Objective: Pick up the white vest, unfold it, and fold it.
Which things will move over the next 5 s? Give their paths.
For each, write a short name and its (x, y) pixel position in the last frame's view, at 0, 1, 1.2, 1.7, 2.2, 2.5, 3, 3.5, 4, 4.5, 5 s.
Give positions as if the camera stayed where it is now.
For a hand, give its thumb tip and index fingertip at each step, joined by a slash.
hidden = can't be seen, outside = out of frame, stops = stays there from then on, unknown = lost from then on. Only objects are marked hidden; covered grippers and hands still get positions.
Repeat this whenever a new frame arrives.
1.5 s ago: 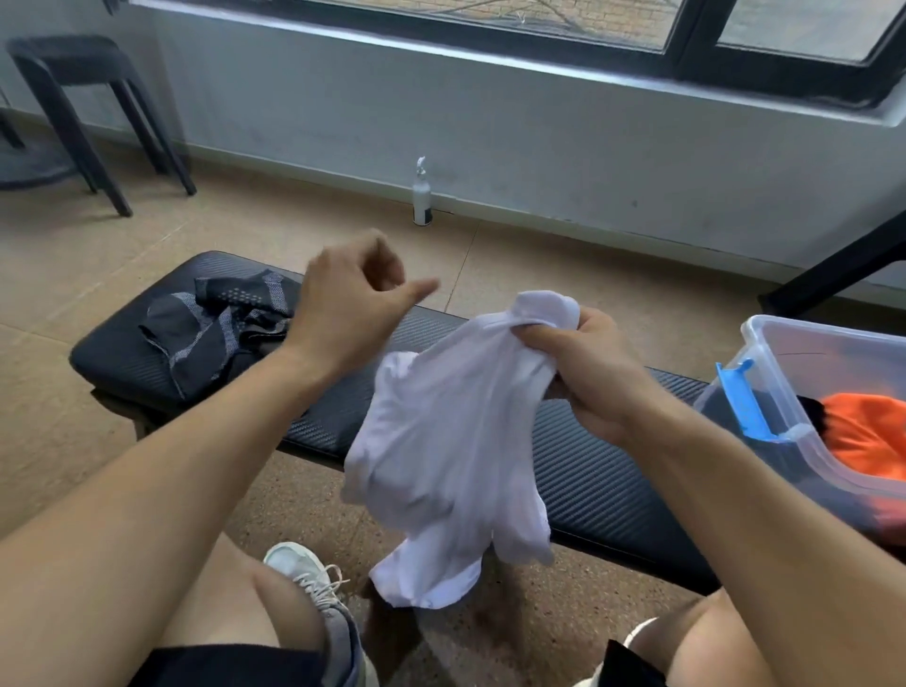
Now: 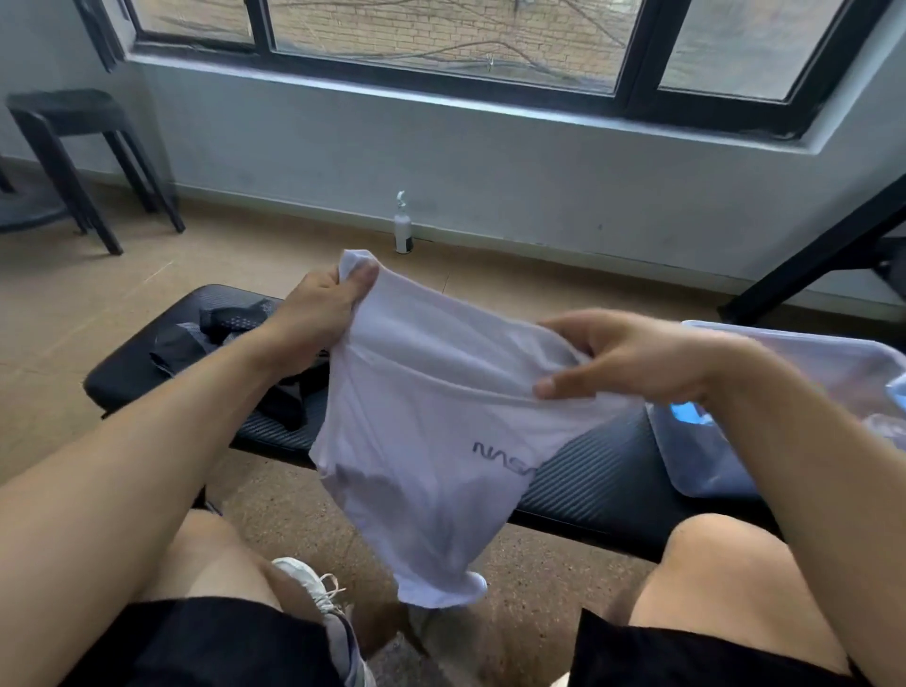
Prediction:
white NASA vest: (432, 418) (487, 370) (491, 361) (477, 421) (473, 449) (471, 448) (466, 437) (464, 433) (474, 446) (462, 435) (436, 424)
left hand: (378, 254)/(382, 299) (417, 186)/(422, 202) (443, 157)/(450, 172) (421, 295)/(427, 304) (339, 464)/(368, 446) (407, 354)/(412, 331) (399, 317)/(394, 317) (421, 329)/(420, 305) (496, 414)/(498, 392) (490, 314)/(498, 336) (437, 319)/(431, 338)
right hand: (541, 395)/(506, 368) (612, 197)/(617, 211) (631, 156)/(624, 152) (574, 325)/(586, 340) (528, 534)/(583, 511) (548, 386)/(550, 366) (590, 387)/(594, 371) (588, 373)/(590, 354) (578, 375)/(593, 350) (471, 368)/(483, 317) (499, 485)/(515, 465)

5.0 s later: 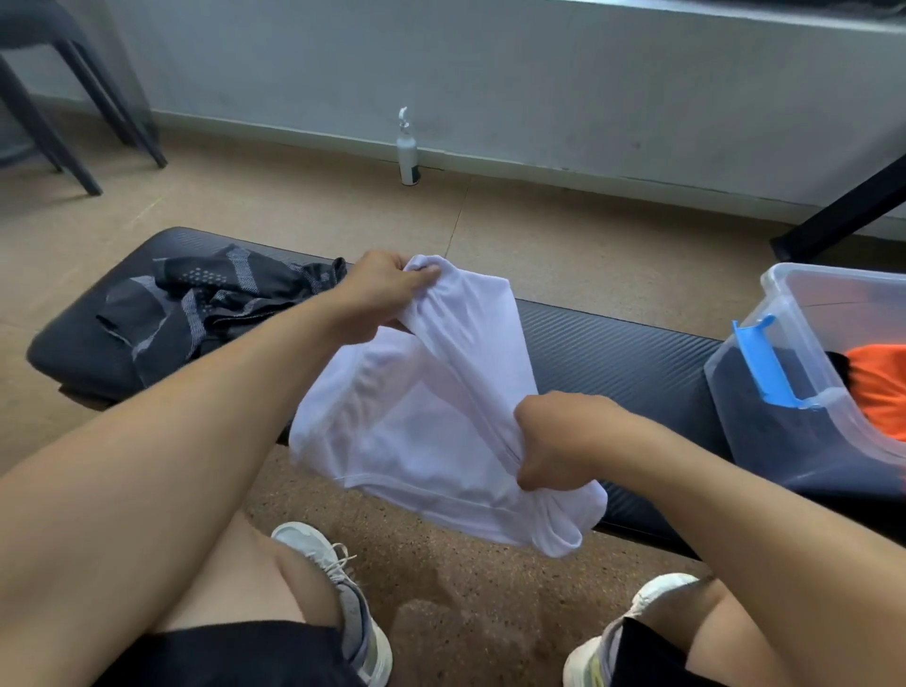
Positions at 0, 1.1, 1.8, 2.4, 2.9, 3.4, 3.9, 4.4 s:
white NASA vest: (439, 404) (384, 396) (514, 423) (523, 413) (521, 418) (519, 348) (527, 363) (530, 390)
left hand: (438, 271)/(431, 294) (364, 291)/(357, 242) (481, 306)/(450, 296) (494, 272)/(494, 275) (498, 316)/(489, 306) (466, 232)/(466, 223) (464, 325)/(454, 305) (457, 391)/(457, 365)
right hand: (517, 480)/(536, 454) (430, 350)/(456, 357) (567, 313)/(573, 301) (620, 297)/(623, 296) (561, 324)/(587, 324) (578, 241)/(600, 246) (588, 332)/(594, 324) (602, 426)/(604, 405)

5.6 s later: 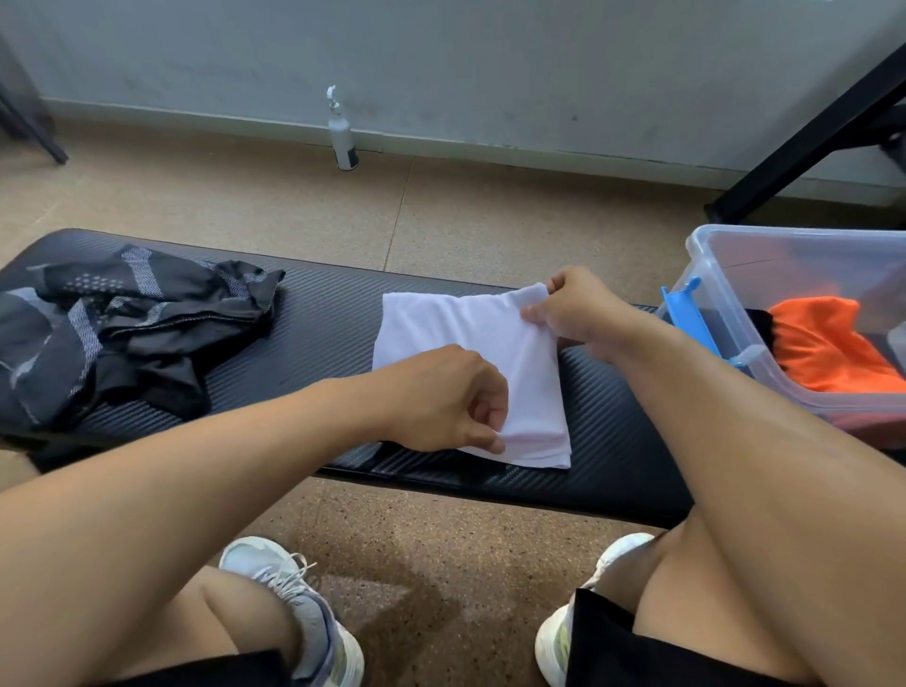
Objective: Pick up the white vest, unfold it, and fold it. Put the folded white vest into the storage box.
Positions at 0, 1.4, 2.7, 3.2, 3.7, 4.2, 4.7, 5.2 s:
white NASA vest: (488, 368) (427, 384) (439, 358) (460, 337) (835, 136) (804, 283) (753, 339) (731, 374)
left hand: (504, 445)/(488, 426) (409, 286)/(405, 296) (408, 361)/(406, 342) (481, 283)/(467, 280) (788, 118)/(727, 122) (747, 325)/(723, 216) (770, 335)/(731, 233) (774, 337)/(723, 234)
right hand: (524, 312)/(538, 305) (449, 389)/(401, 339) (472, 351)/(471, 324) (468, 306)/(508, 238) (846, 163)/(856, 160) (848, 267)/(826, 282) (797, 309)/(817, 297) (757, 382)/(698, 309)

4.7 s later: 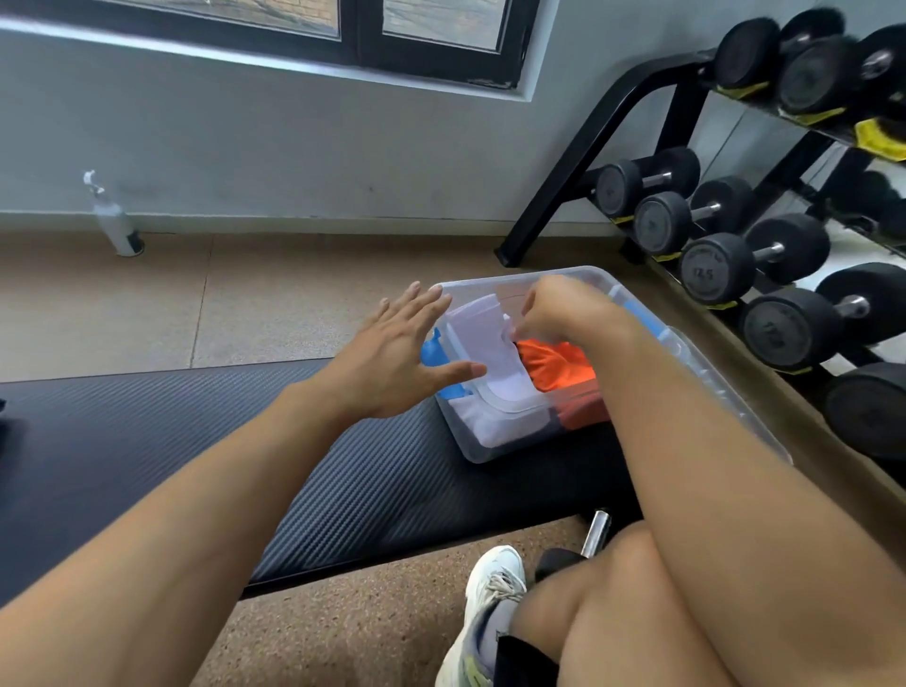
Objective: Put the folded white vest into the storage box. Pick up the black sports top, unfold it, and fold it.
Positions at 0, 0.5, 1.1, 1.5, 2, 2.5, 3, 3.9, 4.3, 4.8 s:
white NASA vest: (491, 365) (489, 395) (474, 367) stops
black sports top with grey pattern: outside outside outside outside outside (7, 484) (29, 468) outside outside (0, 569)
left hand: (480, 365)/(448, 290) (478, 367)/(445, 291) (420, 358)/(391, 282) (213, 413)/(166, 339) outside (113, 416)/(109, 380) (200, 465)/(180, 400) (89, 412)/(124, 428) (114, 410)/(140, 433) (102, 386)/(132, 404)
right hand: (510, 337)/(524, 325) (505, 397)/(458, 348) (483, 299)/(457, 251) (213, 371)/(194, 321) (148, 442)/(126, 388) (219, 380)/(192, 386) (196, 365)/(195, 369) (172, 401)/(177, 430) (199, 395)/(198, 420) (274, 501)/(280, 470)

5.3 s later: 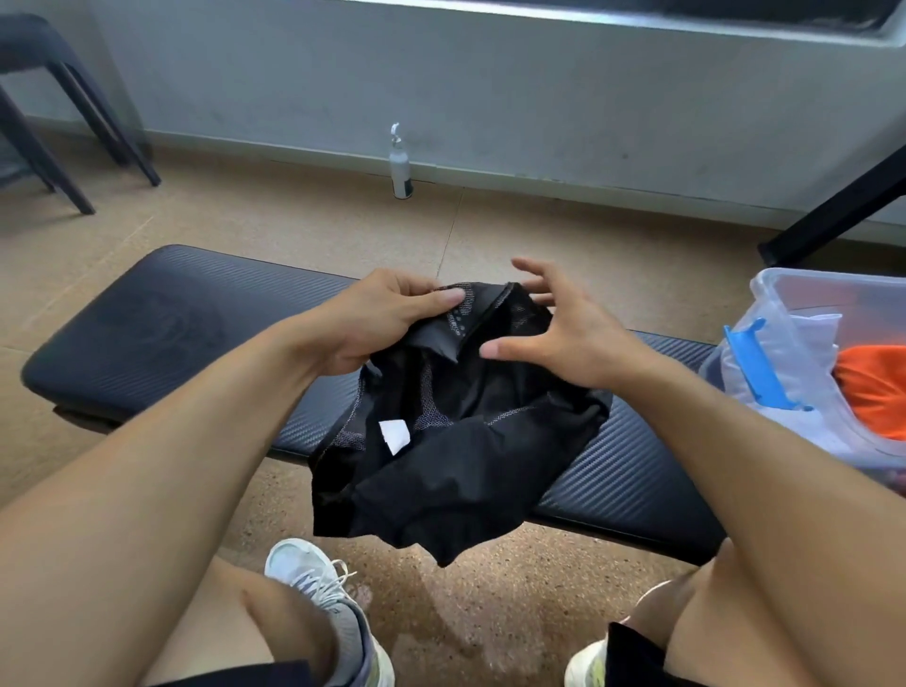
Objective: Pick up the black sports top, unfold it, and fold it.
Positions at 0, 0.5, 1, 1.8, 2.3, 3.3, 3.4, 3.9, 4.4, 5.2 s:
black sports top with grey pattern: (456, 422) (467, 425) (467, 409) (473, 416) (475, 411) (469, 418) (471, 418) (460, 418) (473, 425) (486, 414)
left hand: (460, 295)/(469, 315) (465, 395)/(443, 345) (409, 287)/(406, 292) (384, 275)/(388, 279) (359, 263)/(332, 301) (457, 350)/(434, 300) (463, 345)/(436, 297) (399, 323)/(358, 292) (380, 384)/(353, 411) (356, 295)/(372, 296)
right hand: (483, 354)/(505, 266) (564, 299)/(551, 313) (563, 293)/(553, 297) (574, 290)/(569, 311) (591, 277)/(598, 311) (476, 365)/(521, 322) (484, 356)/(520, 315) (463, 361)/(467, 314) (407, 479)/(418, 427) (502, 368)/(481, 352)

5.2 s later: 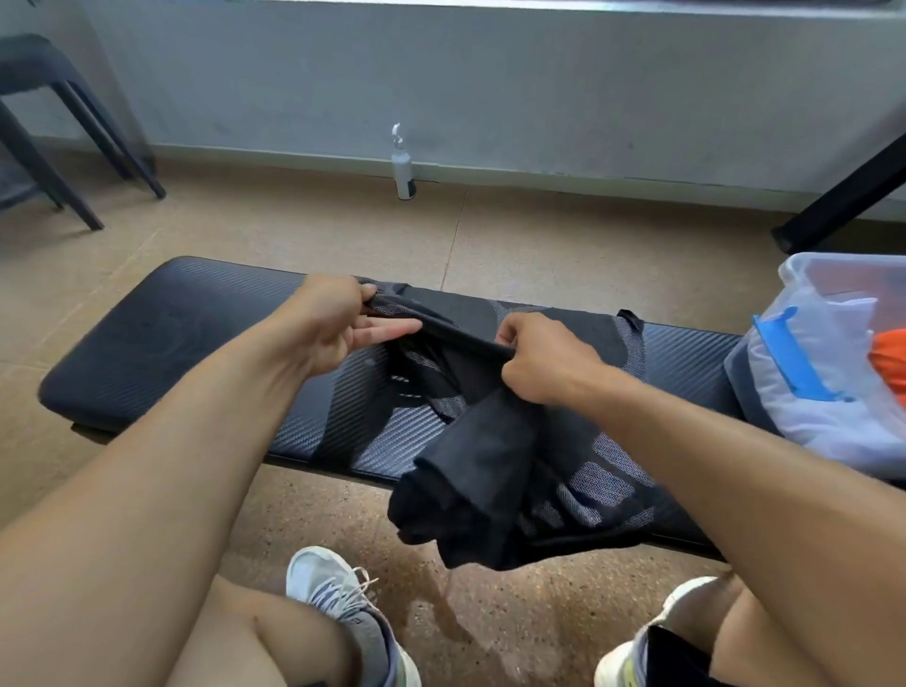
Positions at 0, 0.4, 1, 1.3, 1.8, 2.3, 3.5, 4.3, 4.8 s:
black sports top with grey pattern: (510, 418) (509, 421) (514, 425) (514, 433) (499, 436) (490, 404) (479, 437) (484, 422) (485, 428)
left hand: (368, 300)/(385, 300) (340, 337)/(325, 316) (471, 367)/(451, 369) (467, 405)/(436, 399) (471, 299)/(444, 311) (390, 260)/(396, 298) (356, 304)/(378, 314) (371, 288)/(372, 297) (407, 298)/(382, 316)
right hand: (521, 369)/(499, 353) (552, 360)/(552, 342) (541, 360)/(547, 347) (510, 305)/(512, 276) (427, 378)/(480, 346) (534, 335)/(527, 336) (571, 408)/(540, 404) (647, 357)/(627, 338) (571, 371)/(600, 361)

